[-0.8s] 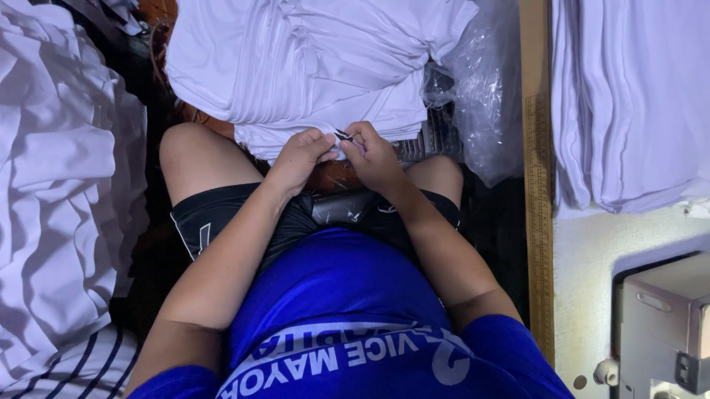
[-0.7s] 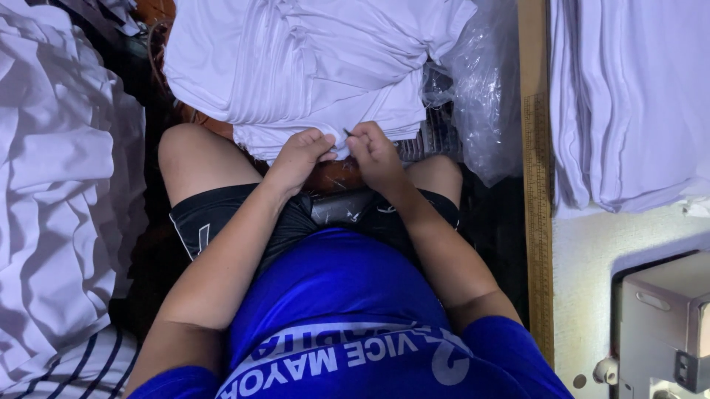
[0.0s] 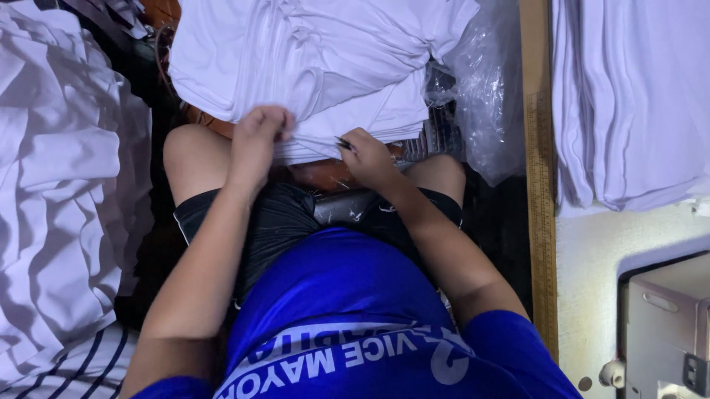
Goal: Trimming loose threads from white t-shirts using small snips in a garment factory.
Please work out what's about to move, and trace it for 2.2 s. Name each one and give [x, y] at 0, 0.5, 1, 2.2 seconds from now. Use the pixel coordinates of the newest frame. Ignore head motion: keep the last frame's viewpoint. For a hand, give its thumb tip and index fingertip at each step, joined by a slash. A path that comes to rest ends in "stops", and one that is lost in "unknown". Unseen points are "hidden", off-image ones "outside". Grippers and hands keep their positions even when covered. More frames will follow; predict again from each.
small thread snips: [345, 144] [351, 124] [361, 139] [356, 146]
left hand: [284, 111]/[293, 117] [353, 154]/[348, 149] [340, 143]/[337, 155] [338, 146]/[340, 156]
right hand: [341, 147]/[341, 146] [345, 126]/[344, 137] [352, 143]/[352, 131] [349, 149]/[354, 144]

